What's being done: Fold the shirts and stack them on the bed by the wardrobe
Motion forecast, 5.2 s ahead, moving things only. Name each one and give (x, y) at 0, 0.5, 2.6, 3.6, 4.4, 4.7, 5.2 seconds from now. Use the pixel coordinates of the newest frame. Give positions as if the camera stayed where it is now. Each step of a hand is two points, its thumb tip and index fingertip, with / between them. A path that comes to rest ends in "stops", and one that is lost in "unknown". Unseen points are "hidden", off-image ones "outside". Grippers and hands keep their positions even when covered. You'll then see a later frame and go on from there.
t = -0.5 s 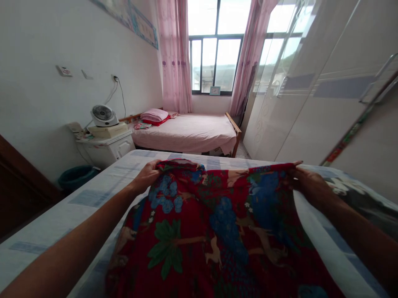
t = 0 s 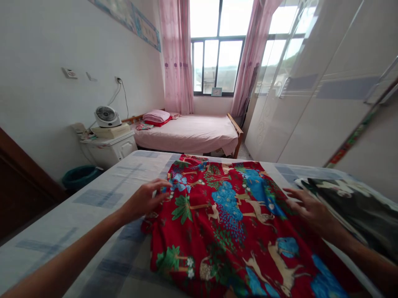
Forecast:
red animal-print shirt: (233, 223) (233, 223) (236, 225) (230, 220) (224, 218) stops
left hand: (168, 194)/(173, 189) (156, 277)/(182, 265) (156, 226)/(164, 208) (187, 185)/(188, 176) (185, 184)/(183, 176) (185, 184)/(183, 175) unknown
right hand: (287, 200)/(282, 191) (340, 292)/(314, 253) unknown

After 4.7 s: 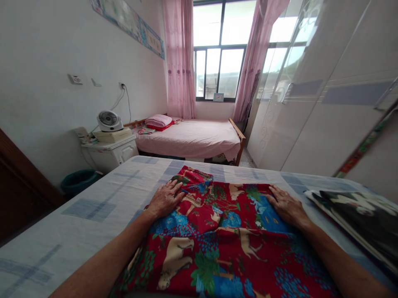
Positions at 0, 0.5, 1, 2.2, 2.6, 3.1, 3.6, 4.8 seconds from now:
red animal-print shirt: (227, 233) (227, 233) (227, 233) (233, 237) (233, 238) (230, 242) (228, 241) (224, 234)
right hand: (268, 196)/(269, 188) (269, 195)/(271, 187) (265, 203)/(264, 189) (219, 221)/(221, 219) (217, 222)/(217, 198) (225, 233)/(216, 228) (230, 223)/(226, 230) (259, 205)/(254, 197)

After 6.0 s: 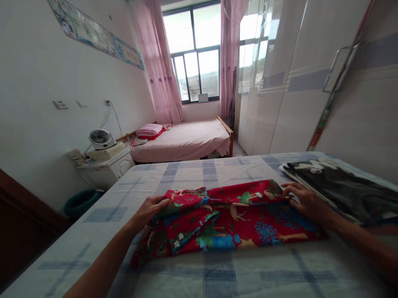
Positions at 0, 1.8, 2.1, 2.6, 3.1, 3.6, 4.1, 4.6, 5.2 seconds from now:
red animal-print shirt: (227, 217) (230, 214) (229, 213) (229, 212) (229, 211) (261, 211) stops
left hand: (171, 202)/(175, 202) (167, 222)/(164, 230) (171, 225)/(165, 230) (179, 225)/(176, 226) (198, 193)/(195, 194) (243, 185)/(240, 178) (263, 232)/(258, 204) (263, 236)/(259, 205) (245, 213)/(233, 193)
right hand: (289, 198)/(287, 198) (200, 224)/(196, 206) (202, 226)/(199, 208) (206, 221)/(204, 204) (234, 207)/(227, 195) (283, 185)/(274, 190) (296, 189)/(294, 175) (253, 208)/(252, 195) (241, 197)/(239, 189)

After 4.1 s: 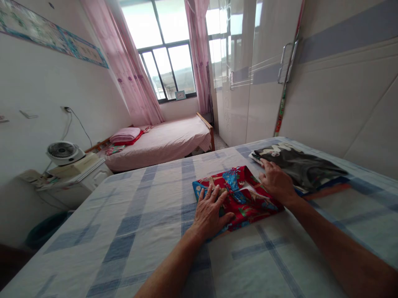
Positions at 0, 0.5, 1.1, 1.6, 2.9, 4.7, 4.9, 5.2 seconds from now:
red animal-print shirt: (236, 197) (236, 197) (236, 197) (236, 197) (193, 180) (295, 158) (294, 163) (282, 160)
left hand: (234, 216)/(229, 192) (235, 219)/(230, 193) (220, 203)/(209, 186) (220, 203)/(208, 187) (178, 176)/(172, 167) (233, 221)/(242, 217) stops
right hand: (259, 173)/(258, 160) (227, 197)/(227, 185) (216, 188)/(215, 181) (223, 194)/(217, 185) (232, 187)/(228, 184) (314, 157)/(315, 160) (323, 165)/(345, 165) (290, 150)/(295, 139)

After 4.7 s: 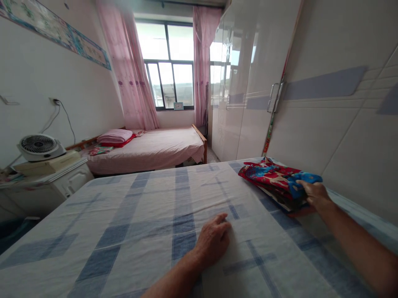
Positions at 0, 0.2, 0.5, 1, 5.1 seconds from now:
red animal-print shirt: (280, 178) (279, 182) (270, 178) (270, 178) (249, 171)
orange shirt: (303, 212) hidden hidden hidden (265, 206)
left hand: (224, 236)/(233, 232) (225, 236)/(233, 232) (226, 236)/(232, 232) (213, 219)/(212, 215) (200, 196)/(200, 186)
right hand: (295, 178)/(297, 181) (303, 186)/(319, 187) (277, 170)/(281, 161) (267, 183)/(270, 174) (265, 154)/(258, 150)

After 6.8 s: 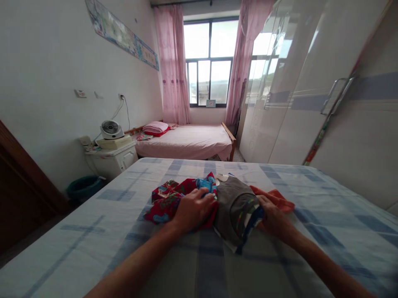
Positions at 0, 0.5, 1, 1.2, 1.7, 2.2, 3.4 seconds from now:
red animal-print shirt: (177, 201) (164, 211) stops
dark grey printed shirt: (234, 205) (232, 204) (204, 184) (205, 193) (217, 200) (215, 186) (178, 209)
white shirt with green dots: (239, 244) (240, 233) (237, 212) (237, 212) (237, 212) (234, 206) (191, 185)
blue number 23 jersey: (254, 220) (250, 218) (246, 216) (246, 216) (246, 216) hidden (241, 199)
orange shirt: (275, 201) (277, 204) (269, 209) (270, 223) (272, 214) (272, 214) (274, 209)
left hand: (211, 202)/(215, 198) (218, 199)/(219, 203) (183, 160)/(183, 162) (170, 161)/(171, 161) (219, 200)/(220, 193) (229, 191)/(229, 193) (169, 162)/(170, 163)
right hand: (257, 211)/(249, 201) (248, 210)/(241, 207) (264, 175)/(261, 175) (260, 205)/(253, 204) (255, 211)/(250, 209) unknown

